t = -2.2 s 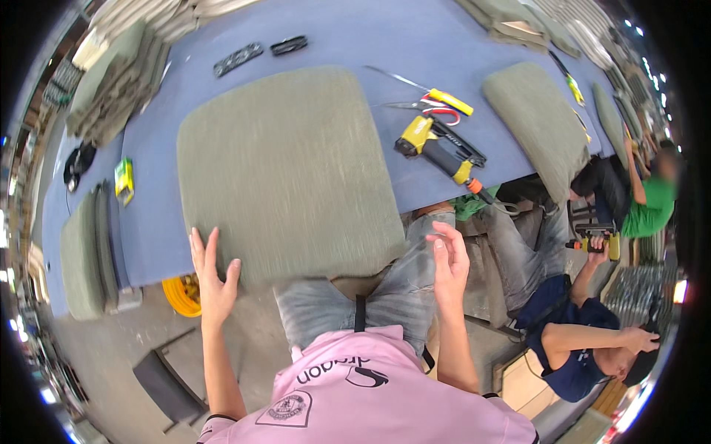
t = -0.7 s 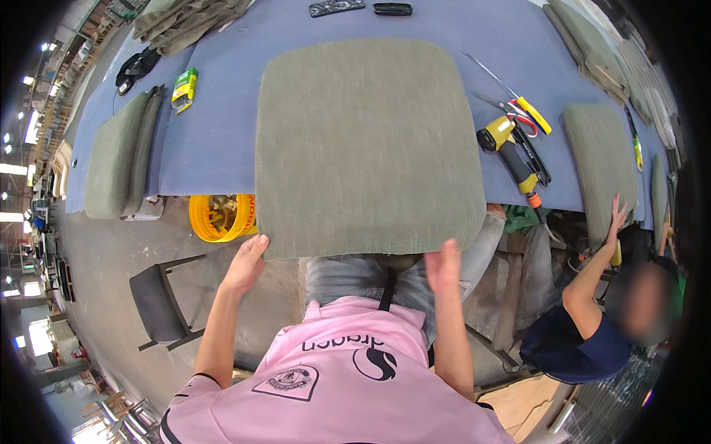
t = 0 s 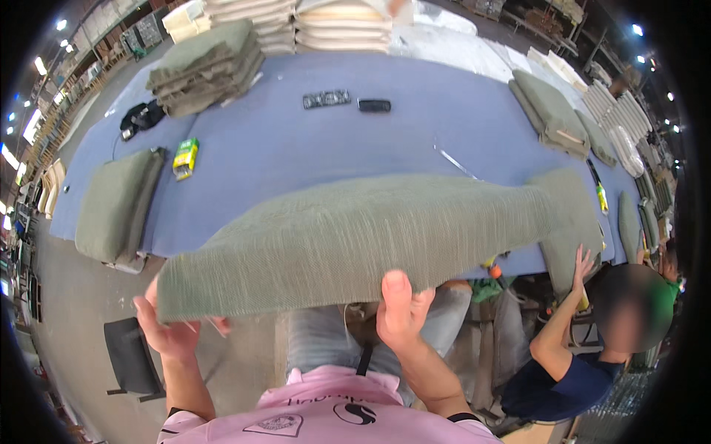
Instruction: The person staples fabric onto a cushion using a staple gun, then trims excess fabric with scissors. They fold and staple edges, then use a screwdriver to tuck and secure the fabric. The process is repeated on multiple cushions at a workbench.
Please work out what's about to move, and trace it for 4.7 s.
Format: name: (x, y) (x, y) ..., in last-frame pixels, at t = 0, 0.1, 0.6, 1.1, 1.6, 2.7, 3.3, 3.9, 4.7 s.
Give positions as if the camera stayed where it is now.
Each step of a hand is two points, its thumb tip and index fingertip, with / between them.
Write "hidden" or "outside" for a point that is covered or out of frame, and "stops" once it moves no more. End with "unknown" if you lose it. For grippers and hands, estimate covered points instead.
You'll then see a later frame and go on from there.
olive green fabric-covered cushion: (355, 239) (358, 196) (343, 132) (343, 138) (349, 152) (359, 146) (259, 156) (357, 234) (369, 232)
yellow and black staple gun: (491, 266) (491, 266) (491, 266) (476, 233) (456, 237) (443, 235) (464, 249) stops
red and white handled scissors: (485, 201) (485, 201) (485, 201) (485, 201) (485, 201) (485, 201) (465, 198) (499, 266) (441, 345)
left hand: (146, 301)/(186, 282) (106, 293)/(149, 274) (361, 79)/(349, 76) (372, 108)/(360, 85) (365, 128)/(366, 89) (376, 116)/(346, 83) (219, 100)/(220, 115) (381, 316)/(387, 313) (429, 288)/(432, 275)
right hand: (380, 274)/(376, 268) (381, 216)/(372, 234) (348, 108)/(336, 142) (460, 244)/(478, 219) (418, 262)/(428, 231) (428, 243)/(441, 222) (487, 209)/(484, 191) (490, 276)/(490, 269) (418, 347)/(421, 345)

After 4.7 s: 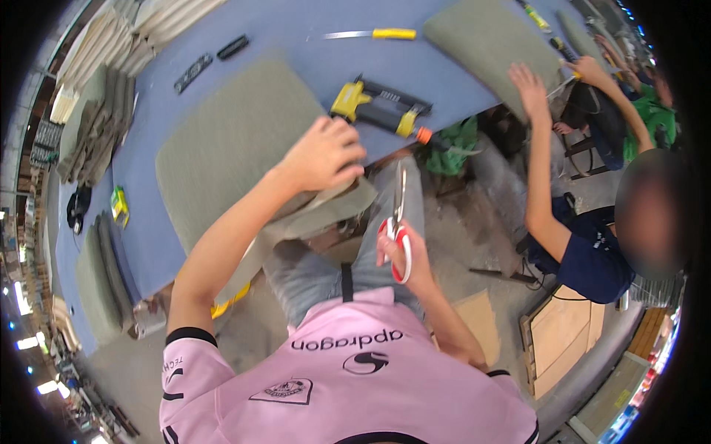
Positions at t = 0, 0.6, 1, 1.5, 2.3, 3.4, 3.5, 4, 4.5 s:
olive green fabric-covered cushion: (250, 155) (165, 94) (117, 164) (73, 252) (68, 275) (81, 281) (84, 282) (86, 252) (80, 245)
red and white handled scissors: (398, 228) (467, 201) (370, 50) (57, 229) (58, 243) (56, 268) (59, 271) (55, 225) (50, 214)
right hand: (378, 240)/(381, 236) (448, 206)/(451, 205) (358, 108)/(381, 69) (98, 246)/(60, 198) (91, 256)/(68, 219) (87, 274)/(67, 222) (86, 270)/(69, 224) (70, 199)/(64, 181) (74, 199)/(52, 164)

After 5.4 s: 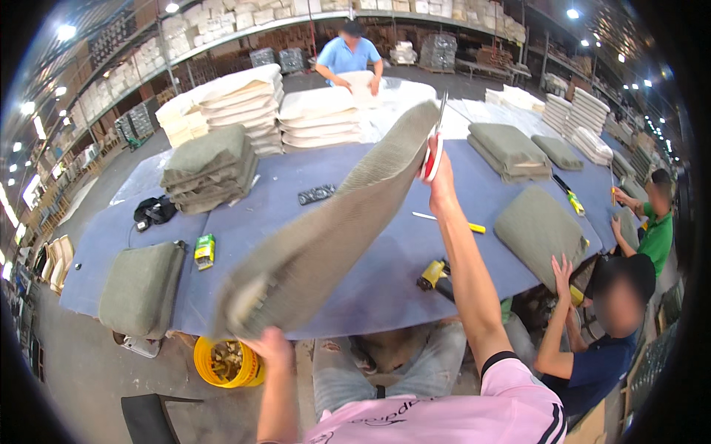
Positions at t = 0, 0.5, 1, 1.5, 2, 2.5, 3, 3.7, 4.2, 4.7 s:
olive green fabric-covered cushion: (328, 233) (411, 211) (385, 296) (374, 232) (375, 251) (372, 255) (376, 256) (385, 251) (380, 245) (381, 241)
red and white handled scissors: (435, 139) (432, 96) (475, 246) (429, 297) (415, 319) (405, 320) (410, 319) (403, 311) (409, 303) (402, 307)
left hand: (276, 321)/(244, 298) (385, 328)/(394, 301) (374, 283)/(392, 262) (363, 171)/(380, 176) (364, 283)/(406, 231) (351, 285)/(408, 230) (356, 284)/(412, 229) (366, 283)/(419, 224) (366, 282)/(423, 225) (365, 282)/(422, 232)
right hand: (430, 133)/(418, 146) (416, 113)/(393, 114) (470, 254)/(451, 254) (414, 308)/(409, 301) (391, 342)/(406, 327) (399, 349)/(407, 332) (399, 342)/(408, 328) (390, 335)/(400, 320) (403, 328)/(412, 319) (391, 326)/(397, 316)

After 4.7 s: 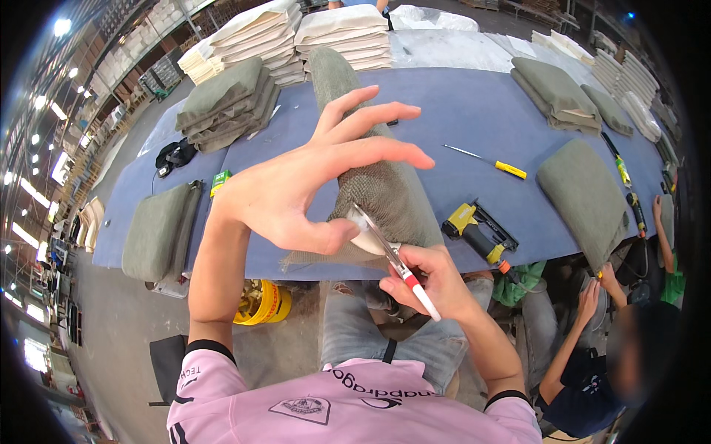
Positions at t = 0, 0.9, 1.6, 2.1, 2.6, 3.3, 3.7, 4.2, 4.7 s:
olive green fabric-covered cushion: (372, 178) (369, 246) (342, 211) (341, 221) (341, 221) (341, 221) (341, 221) (333, 220) (326, 215)
red and white handled scissors: (398, 264) (374, 282) (467, 291) (428, 301) (403, 302) (389, 313) (419, 307) (411, 296) (409, 304)
small white foam scrap: hidden hidden hidden (268, 287) (254, 317) hidden hidden hidden hidden
left hand: (330, 234)/(418, 169) (286, 235)/(294, 180) (273, 257)/(256, 237) (274, 284)/(265, 286) (256, 314)/(263, 319) (251, 298)/(251, 291) (377, 258)/(384, 254) (417, 244)/(424, 250) (413, 242)/(421, 242)
right hand: (380, 287)/(392, 274) (360, 306)/(371, 302) (446, 294)/(447, 296) (411, 308)/(416, 314) (386, 312)/(393, 317) (373, 323)/(384, 325) (407, 305)/(406, 318) (398, 304)/(408, 314) (404, 309)/(407, 316)

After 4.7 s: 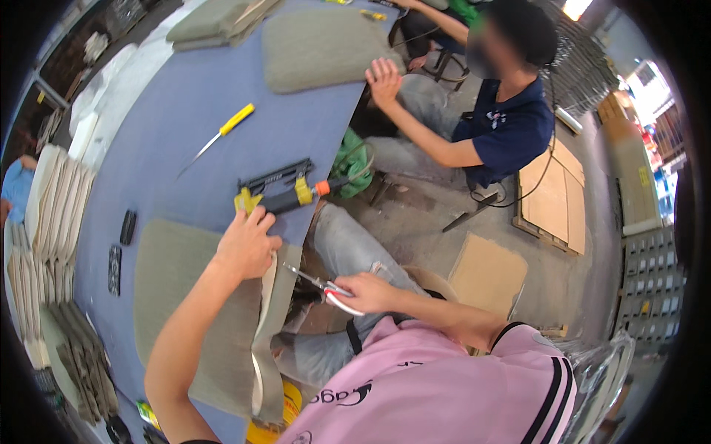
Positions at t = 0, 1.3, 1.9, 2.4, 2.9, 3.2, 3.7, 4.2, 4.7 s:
red and white handled scissors: (327, 289) (323, 293) (325, 295) (309, 281) (306, 283) (301, 277) (325, 285) (387, 267) (371, 272)
left hand: (266, 257)/(270, 247) (275, 244)/(273, 242) (275, 243)/(270, 242) (275, 237)/(278, 239) (275, 235)/(280, 239) (275, 239)/(281, 242) (285, 240)/(288, 239) (324, 257)/(329, 253) (313, 249)/(294, 250)
right hand: (329, 298)/(338, 295) (324, 306)/(335, 299) (320, 311)/(336, 305) (301, 295)/(326, 295) (300, 295)/(323, 300) (295, 291)/(319, 297) (322, 300)/(340, 303) (379, 275)/(378, 281) (364, 281)/(374, 291)

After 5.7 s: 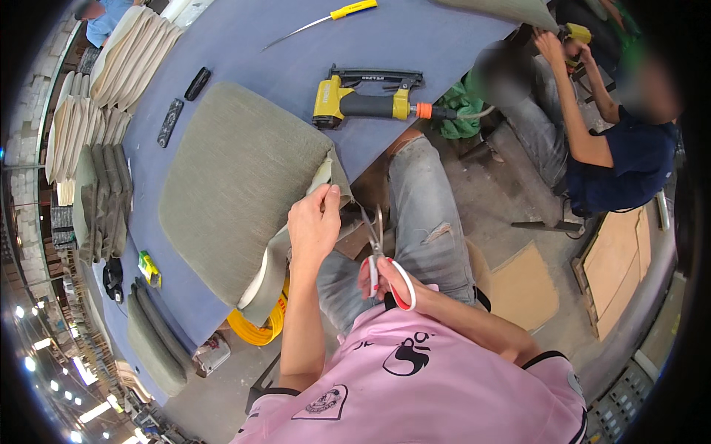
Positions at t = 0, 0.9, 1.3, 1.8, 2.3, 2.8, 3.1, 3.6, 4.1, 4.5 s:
olive green fabric-covered cushion: (244, 191) (246, 193) (247, 190) (250, 192) (249, 195) (249, 195) (249, 195) (241, 207) (240, 227) (237, 224)
red and white handled scissors: (378, 253) (361, 226) (366, 219) (370, 227) (404, 207) (385, 164) (369, 98) (335, 197) (340, 302) (322, 304)
left hand: (332, 187)/(326, 203) (338, 198)/(330, 215) (345, 212)/(338, 226) (349, 229)/(343, 242) (342, 290)/(342, 294) (259, 344)/(260, 342) (260, 314)/(266, 302) (235, 300)/(238, 297) (272, 318)/(278, 314) (279, 303)/(269, 304)
right hand: (376, 256)/(361, 280) (359, 227)/(360, 259) (360, 223)/(367, 246) (362, 234)/(373, 251) (396, 223)/(414, 222) (373, 167)/(373, 176) (343, 115)/(357, 113) (330, 216)/(345, 218) (338, 315)/(360, 313) (319, 315)/(346, 316)

